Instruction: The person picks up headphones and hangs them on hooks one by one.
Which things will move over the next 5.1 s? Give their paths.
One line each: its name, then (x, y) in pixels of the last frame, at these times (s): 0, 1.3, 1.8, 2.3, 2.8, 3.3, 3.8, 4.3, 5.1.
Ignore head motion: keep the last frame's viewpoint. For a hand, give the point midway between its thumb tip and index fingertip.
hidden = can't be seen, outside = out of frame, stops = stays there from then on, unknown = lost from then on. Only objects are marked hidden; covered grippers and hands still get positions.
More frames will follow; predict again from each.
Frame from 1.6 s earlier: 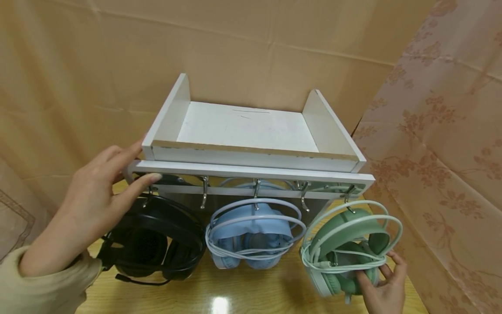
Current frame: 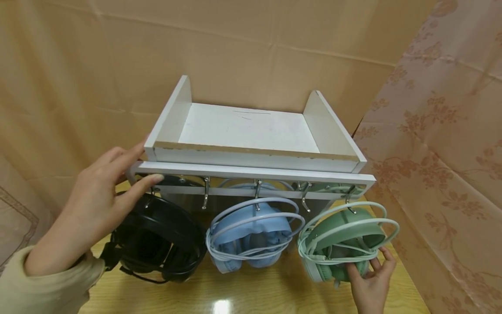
mint green headphones: (344, 242) (338, 242) (336, 241) stops
right hand: (362, 250) (352, 246) (346, 249) stops

